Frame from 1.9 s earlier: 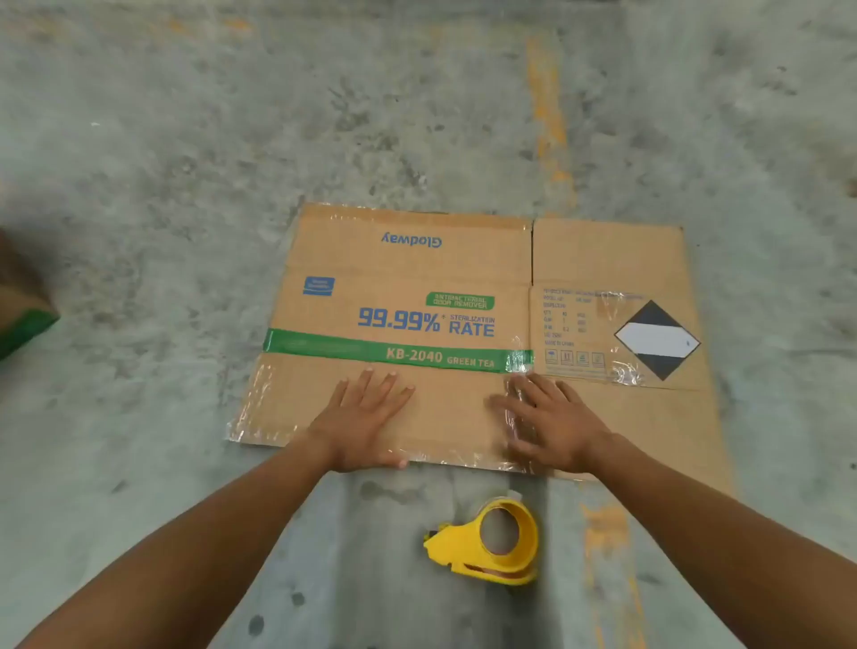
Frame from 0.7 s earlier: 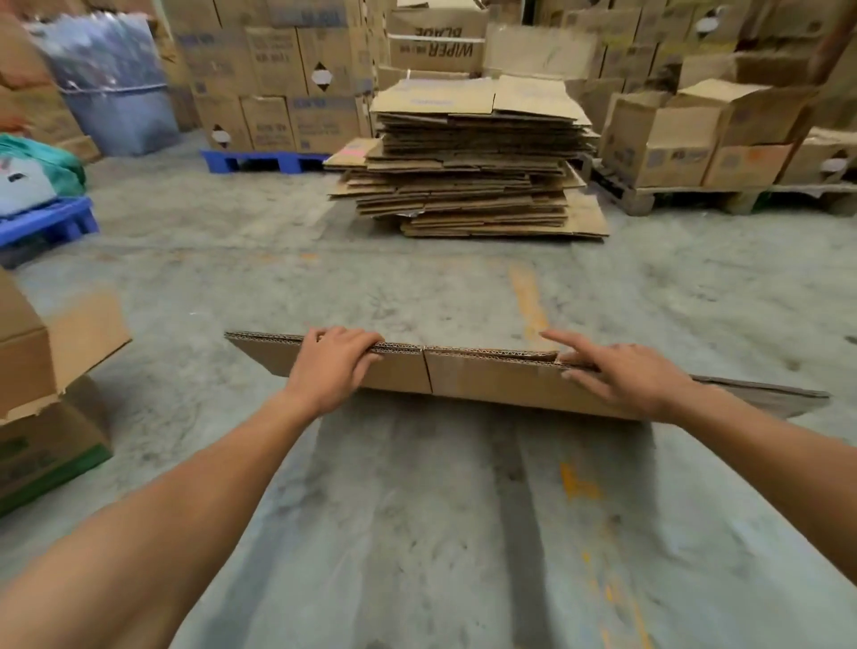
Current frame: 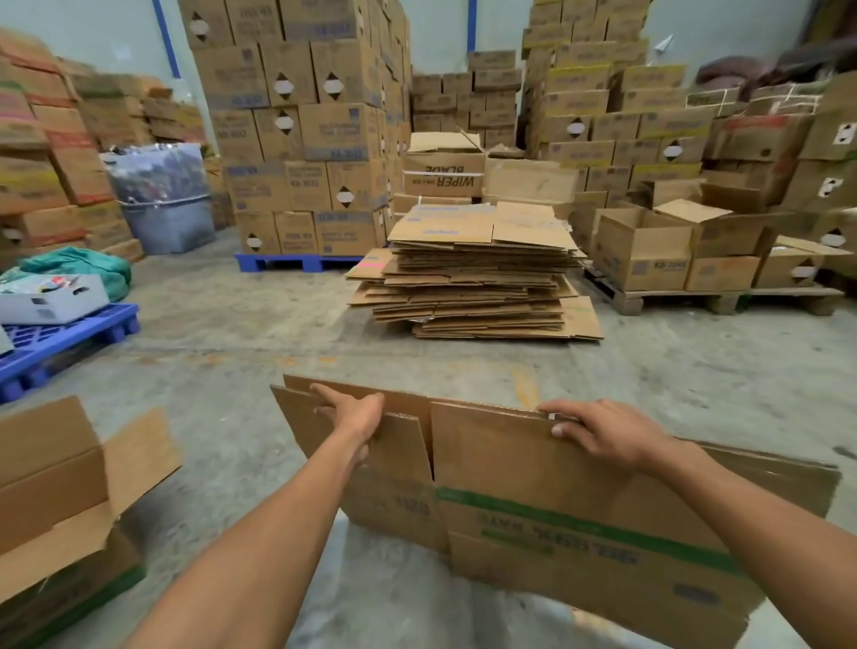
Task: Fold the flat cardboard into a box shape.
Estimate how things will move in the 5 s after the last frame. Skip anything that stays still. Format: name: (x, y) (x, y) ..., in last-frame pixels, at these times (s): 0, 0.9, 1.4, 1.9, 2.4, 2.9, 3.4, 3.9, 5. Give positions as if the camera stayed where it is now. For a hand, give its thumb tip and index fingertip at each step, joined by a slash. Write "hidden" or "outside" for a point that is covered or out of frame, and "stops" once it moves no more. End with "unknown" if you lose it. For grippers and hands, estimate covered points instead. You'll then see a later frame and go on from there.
brown cardboard box with green stripe: (549, 508) (550, 492) (541, 521) (506, 503) (512, 512) (508, 521) (515, 526) (523, 532) (516, 532)
left hand: (379, 399)/(316, 383) (384, 417)/(392, 363) (377, 431)/(387, 388) (365, 437)/(377, 397) (421, 479)/(378, 394) (462, 490)/(438, 451) (462, 558)/(447, 502) (461, 559)/(447, 503) (417, 477)/(404, 453)
right hand: (553, 423)/(535, 406) (676, 403)/(678, 382) (667, 463)/(631, 400) (627, 408)/(639, 379) (593, 465)/(613, 412) (539, 475)/(555, 457) (532, 445)/(529, 428) (520, 387)/(533, 367) (588, 475)/(591, 455)

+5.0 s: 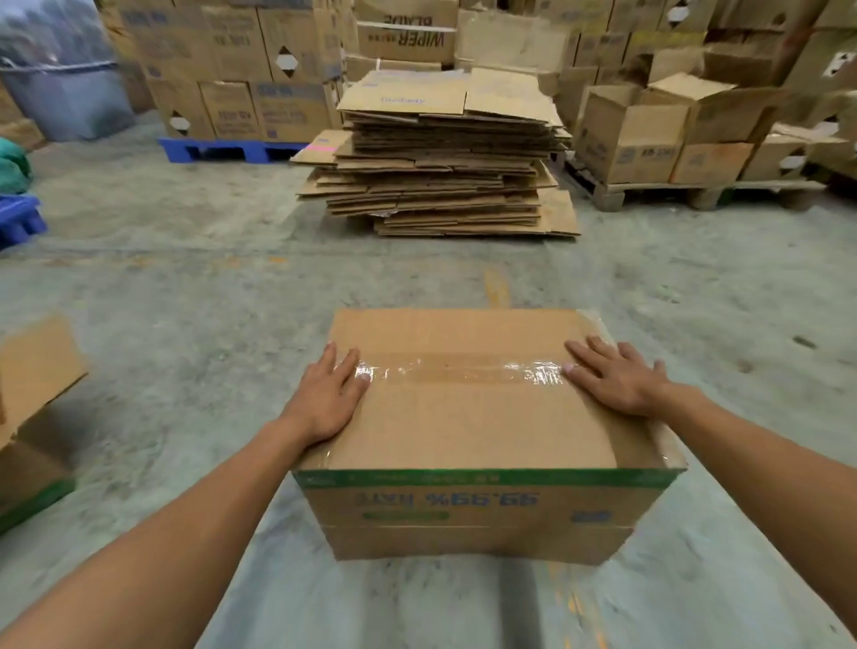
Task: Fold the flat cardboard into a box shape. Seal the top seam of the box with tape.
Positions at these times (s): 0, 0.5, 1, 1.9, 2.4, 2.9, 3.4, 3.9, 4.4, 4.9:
brown cardboard box with green stripe: (479, 428) (468, 457) (464, 489) (474, 484) (479, 486) (471, 499) stops
yellow tape dispenser: outside outside outside outside outside (445, 434) (524, 432) (535, 431) (547, 448) (518, 470)
left hand: (367, 375)/(353, 350) (348, 393)/(332, 369) (341, 433)/(336, 397) (362, 442)/(351, 397) (362, 442)/(351, 399) (360, 437)/(363, 416) (409, 361)/(438, 435) (444, 393)/(458, 430) (455, 428)/(460, 434) (409, 444)/(408, 445)
right hand: (563, 366)/(566, 345) (566, 386)/(571, 361) (517, 420)/(516, 398) outside outside (444, 396)/(397, 356) (515, 376)/(466, 356) (540, 383)/(486, 356) (546, 403)/(492, 373) (517, 440)/(466, 399)

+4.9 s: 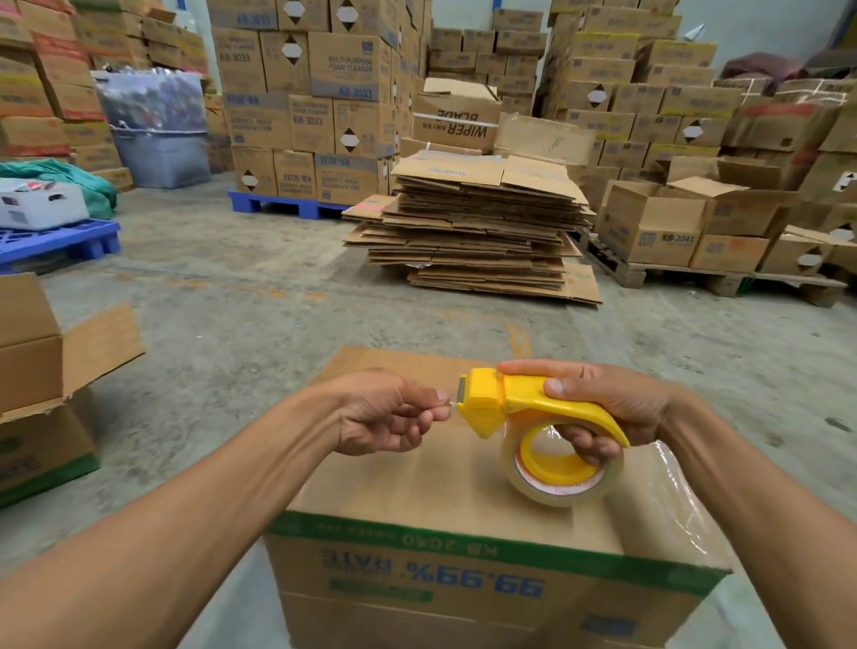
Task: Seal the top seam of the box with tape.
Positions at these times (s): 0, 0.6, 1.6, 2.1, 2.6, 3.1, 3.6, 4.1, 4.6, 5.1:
yellow tape dispenser: (546, 431) (445, 365) (445, 379) (393, 377) (389, 379) (388, 382) (380, 383) (396, 385) (389, 388) (388, 388)
left hand: (444, 405)/(445, 403) (256, 364)/(259, 365) (261, 383)/(268, 384) (221, 394)/(231, 395) (231, 418)/(239, 417) (271, 451)/(276, 453) (304, 465)/(320, 471) (330, 471)/(336, 472) (325, 457)/(337, 467) (293, 466)/(303, 462)
right hand: (549, 387)/(501, 364) (419, 342)/(394, 334) (418, 366)/(395, 358) (365, 366)/(346, 359) (360, 368)/(343, 363) (364, 369)/(344, 364) (358, 370)/(342, 366) (377, 375)/(360, 371) (366, 374)/(358, 372) (362, 376)/(358, 372)

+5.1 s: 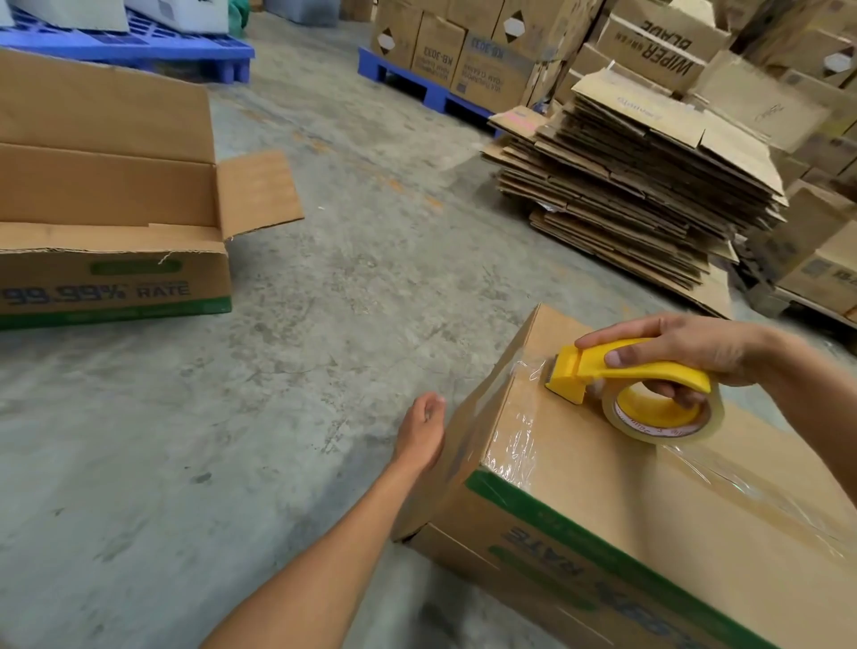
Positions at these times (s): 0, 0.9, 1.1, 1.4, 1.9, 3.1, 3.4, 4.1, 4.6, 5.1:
yellow tape dispenser: (640, 388) (639, 388) (644, 389) (645, 397) (662, 406) outside (852, 514) (851, 514) outside outside
left hand: (443, 398)/(444, 394) (493, 394)/(497, 377) (521, 380)/(500, 358) (554, 393)/(545, 339) (564, 403)/(549, 349) (684, 457)/(687, 400) (715, 491)/(703, 431) (740, 513)/(710, 438) (755, 520)/(714, 440) outside
right hand: (613, 363)/(576, 344) (614, 362)/(578, 345) (615, 362)/(580, 346) (612, 361)/(579, 347) (639, 373)/(606, 358) (826, 482)/(778, 454) (814, 482)/(761, 455) (832, 492)/(770, 456) outside outside

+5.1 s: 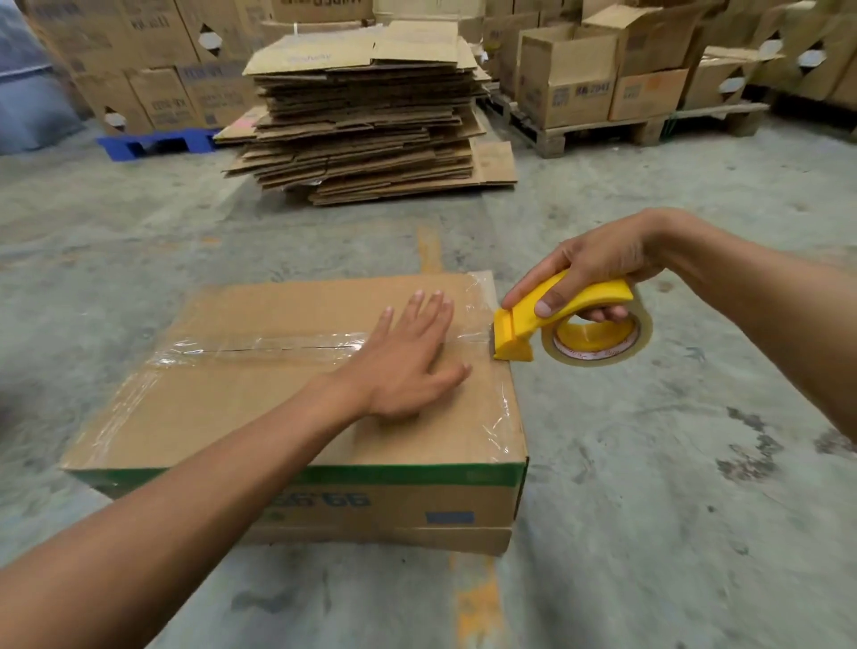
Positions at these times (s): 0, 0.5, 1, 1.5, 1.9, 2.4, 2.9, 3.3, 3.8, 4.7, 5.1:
yellow tape dispenser: (576, 318) (584, 327) (624, 345) (628, 348) (673, 384) (624, 396) (603, 386) (650, 463) (681, 463) (674, 433) (652, 342)
left hand: (467, 363)/(448, 296) (518, 375)/(493, 311) (519, 378)/(497, 315) (519, 366)/(512, 308) (521, 372)/(517, 311) (534, 380)/(546, 330) (539, 389)/(532, 343) (520, 398)/(511, 344) (514, 443)/(512, 374) (552, 471)/(529, 398) (610, 406)/(590, 404)
right hand: (543, 313)/(507, 306) (557, 315)/(515, 304) (598, 333)/(556, 320) (615, 335)/(568, 313) (657, 374)/(615, 348) (601, 393)/(568, 369) (565, 386)/(539, 362) (613, 475)/(591, 443) (644, 465)/(624, 432) (637, 438)/(620, 404) (607, 336)/(604, 302)

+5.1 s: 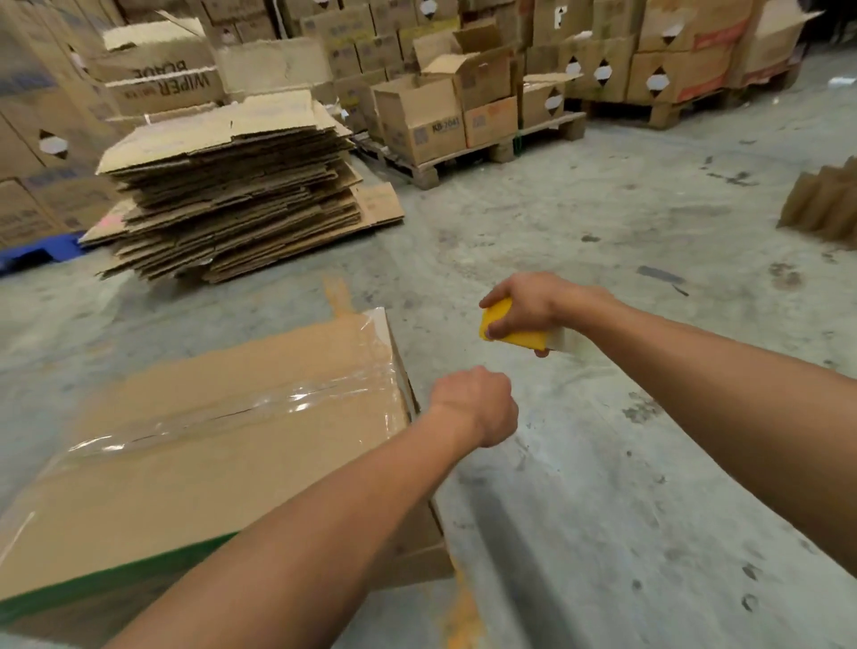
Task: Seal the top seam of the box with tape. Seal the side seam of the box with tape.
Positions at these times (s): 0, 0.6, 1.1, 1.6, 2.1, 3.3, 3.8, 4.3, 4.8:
brown cardboard box with green stripe: (234, 475) (252, 477) (235, 478) (217, 489) stops
yellow tape dispenser: (522, 328) (378, 289) (308, 303) (329, 296) (356, 316) (327, 345) (441, 391) (394, 338) (397, 327)
left hand: (504, 391)/(491, 396) (256, 488)/(281, 408) (286, 486)/(293, 405) (281, 353)/(302, 360) (239, 287)/(277, 326) (276, 359)/(270, 368) (343, 314)/(337, 319) (361, 256)/(362, 263) (362, 267)/(361, 274)
right hand: (486, 333)/(478, 305) (326, 272)/(342, 244) (261, 292)/(275, 260) (298, 259)/(295, 249) (340, 260)/(293, 275) (291, 299)/(277, 296) (407, 344)/(397, 320) (358, 299)/(369, 276) (360, 290)/(368, 274)

